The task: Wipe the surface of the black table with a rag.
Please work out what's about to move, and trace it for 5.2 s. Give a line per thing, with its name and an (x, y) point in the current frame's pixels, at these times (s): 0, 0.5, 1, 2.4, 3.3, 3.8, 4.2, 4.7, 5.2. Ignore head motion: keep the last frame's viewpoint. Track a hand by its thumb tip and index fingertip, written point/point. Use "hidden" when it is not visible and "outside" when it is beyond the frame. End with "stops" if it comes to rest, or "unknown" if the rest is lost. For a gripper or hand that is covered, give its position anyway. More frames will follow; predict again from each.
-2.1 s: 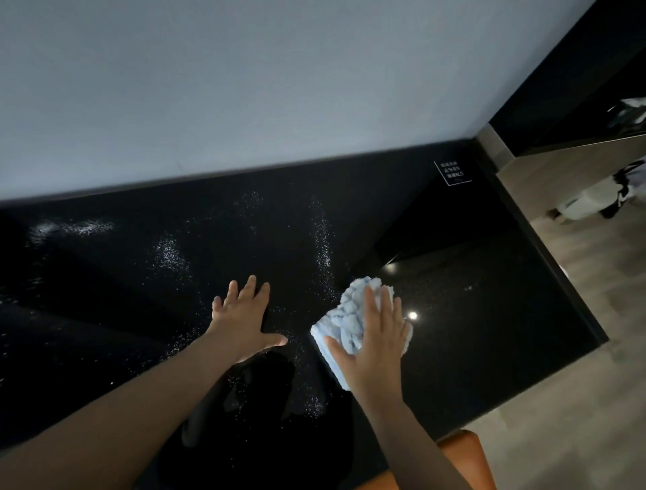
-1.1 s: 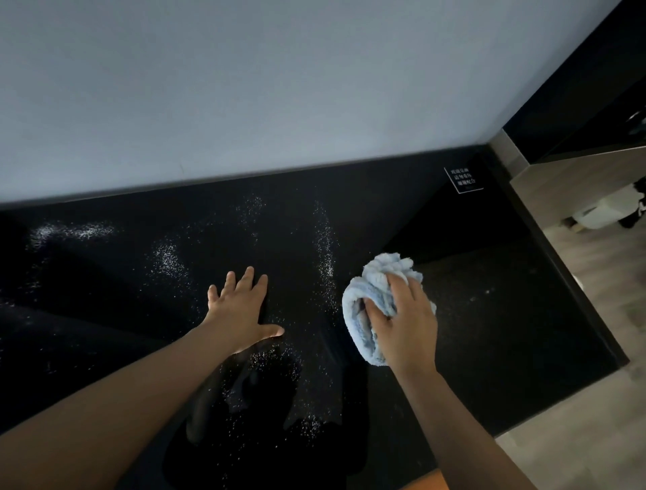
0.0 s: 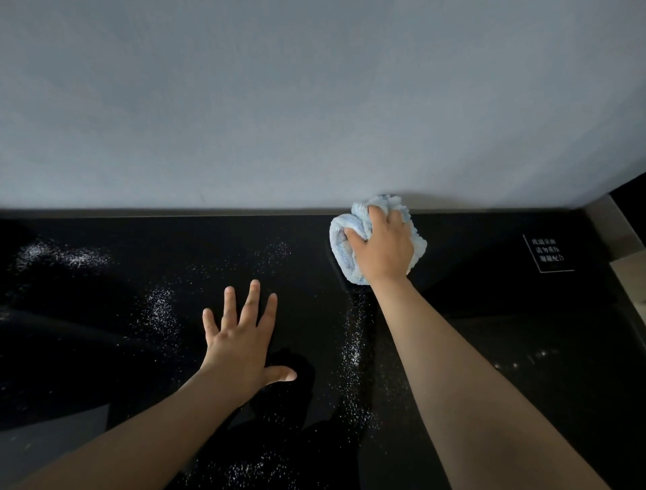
light blue fluffy rag: (376, 239) (373, 240) (377, 256) (367, 228) (384, 221) (386, 245) (391, 274) (395, 316) (403, 392)
left hand: (299, 371)/(270, 290) (298, 370)/(271, 290) (299, 371)/(272, 290) (298, 370)/(267, 289) (299, 371)/(269, 288) (299, 371)/(270, 287) (300, 370)/(274, 287) (299, 372)/(274, 287) (302, 434)/(299, 357)
right hand: (350, 229)/(369, 214) (348, 220)/(365, 223) (353, 239)/(370, 237) (352, 199)/(361, 207) (372, 191)/(382, 196) (366, 218)/(377, 224) (368, 251)/(381, 251) (372, 294)/(384, 296) (379, 361)/(391, 362)

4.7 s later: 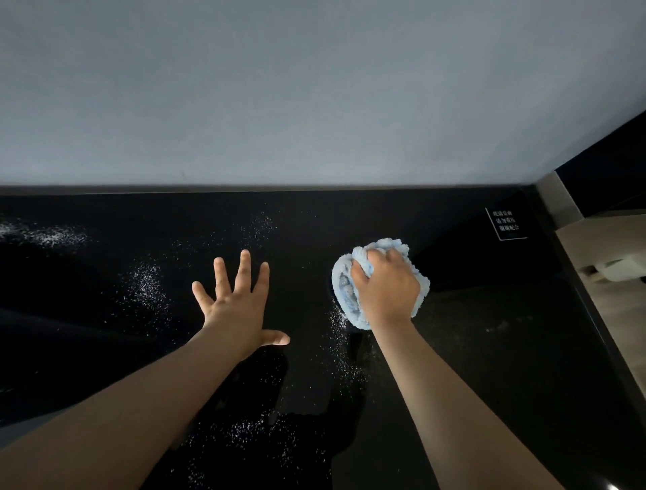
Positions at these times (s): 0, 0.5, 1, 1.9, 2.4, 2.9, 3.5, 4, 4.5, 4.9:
light blue fluffy rag: (378, 282) (388, 347) (397, 394) outside outside outside outside (353, 308) (330, 207) (323, 204)
left hand: (292, 337)/(263, 259) (300, 390)/(293, 323) outside/(302, 372) outside/(306, 374) outside/(317, 462) outside/(311, 472) (235, 483)/(229, 380) (222, 362)/(204, 284) (237, 346)/(214, 255) (236, 347)/(213, 254)
right hand: (357, 263)/(368, 265) (366, 322)/(376, 323) (375, 365)/(388, 361) (394, 478)/(411, 483) outside outside outside (334, 283)/(344, 297) (312, 180)/(321, 188) (304, 177)/(314, 179)

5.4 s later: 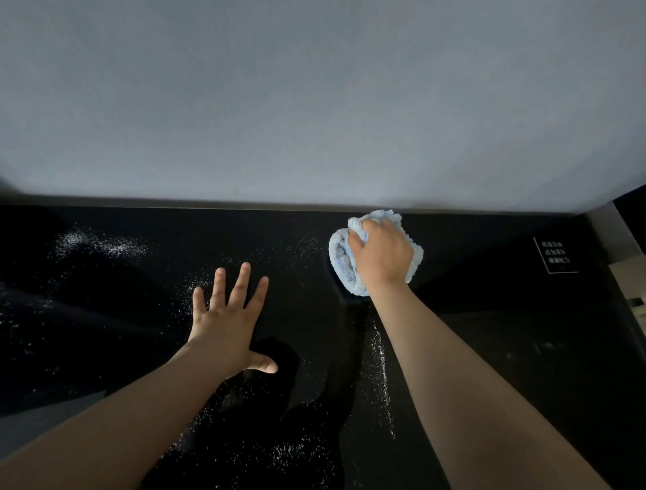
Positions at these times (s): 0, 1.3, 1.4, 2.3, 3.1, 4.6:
light blue fluffy rag: (374, 253) (394, 321) (398, 289) (388, 258) (393, 366) outside
left hand: (280, 369)/(263, 274) (279, 370)/(262, 276) (280, 370)/(263, 275) (281, 369)/(263, 275) (279, 367)/(266, 283) outside/(291, 409)
right hand: (356, 227)/(365, 234) (376, 291)/(384, 297) (382, 260)/(390, 272) (372, 230)/(380, 237) (365, 342)/(379, 339) outside

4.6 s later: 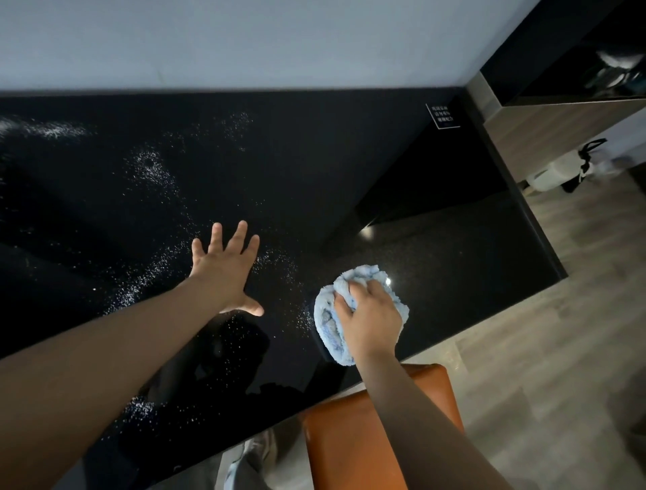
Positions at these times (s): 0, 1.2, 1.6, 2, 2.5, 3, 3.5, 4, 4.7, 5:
light blue fluffy rag: (359, 313) (399, 421) (388, 369) (300, 277) (281, 157) (265, 104) (259, 102) (268, 121) (281, 158) (285, 174)
left hand: (263, 312)/(253, 232) (284, 386)/(269, 302) (259, 353)/(238, 307) (147, 299)/(128, 261) (167, 236)/(141, 183) (181, 240)/(141, 169) stops
right hand: (338, 300)/(348, 294) (376, 390)/(379, 380) (366, 338)/(370, 335) (275, 244)/(289, 261) (259, 130)/(271, 145) (241, 75)/(253, 89) (237, 78)/(252, 88) (244, 98)/(256, 107) (257, 143)/(269, 145) (261, 160)/(273, 157)

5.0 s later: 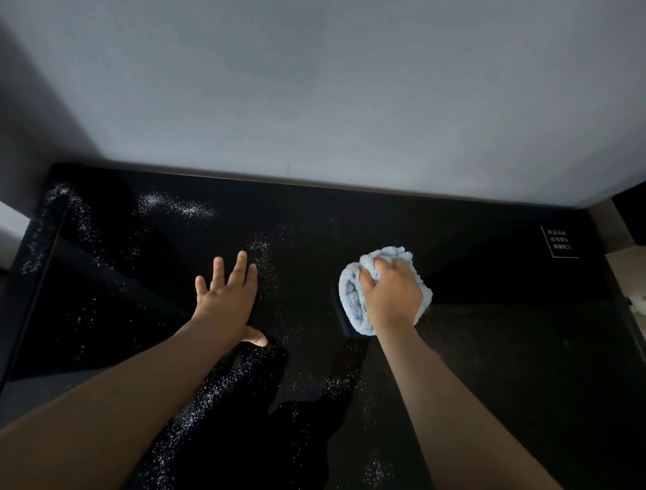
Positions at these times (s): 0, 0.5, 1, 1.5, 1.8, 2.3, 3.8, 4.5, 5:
light blue fluffy rag: (384, 290) (386, 337) (387, 379) (387, 422) (388, 435) outside outside (355, 397) (352, 276)
left hand: (267, 343)/(251, 262) (272, 345)/(259, 272) (269, 450)/(267, 335) (261, 450)/(268, 334) (260, 452)/(268, 333) (284, 486)/(282, 377) outside/(284, 426) (217, 393)/(209, 327) (247, 333)/(220, 248)
right hand: (362, 270)/(374, 268) (362, 320)/(375, 314) (367, 352)/(380, 342) (368, 398)/(380, 393) (367, 410)/(379, 406) (369, 470)/(384, 463) outside (340, 363)/(347, 375) (337, 250)/(344, 252)

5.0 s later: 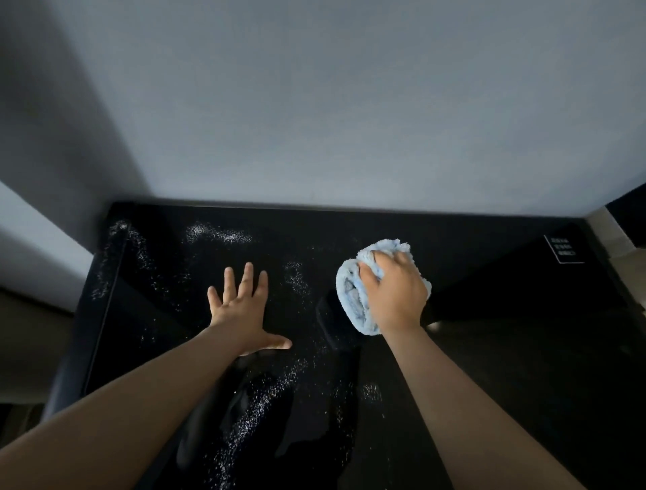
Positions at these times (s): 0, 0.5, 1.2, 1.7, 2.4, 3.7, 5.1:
light blue fluffy rag: (382, 286) (368, 226) (366, 239) (372, 269) (382, 327) (396, 436) outside
left hand: (292, 343)/(261, 268) (288, 342)/(256, 272) (289, 341)/(256, 271) (288, 341)/(258, 272) (288, 341)/(258, 272) (293, 453)/(284, 343) outside/(291, 431)
right hand: (367, 263)/(372, 265) (356, 203)/(361, 209) (349, 219)/(358, 222) (353, 250)/(364, 248) (360, 314)/(371, 306) (377, 414)/(386, 401) outside

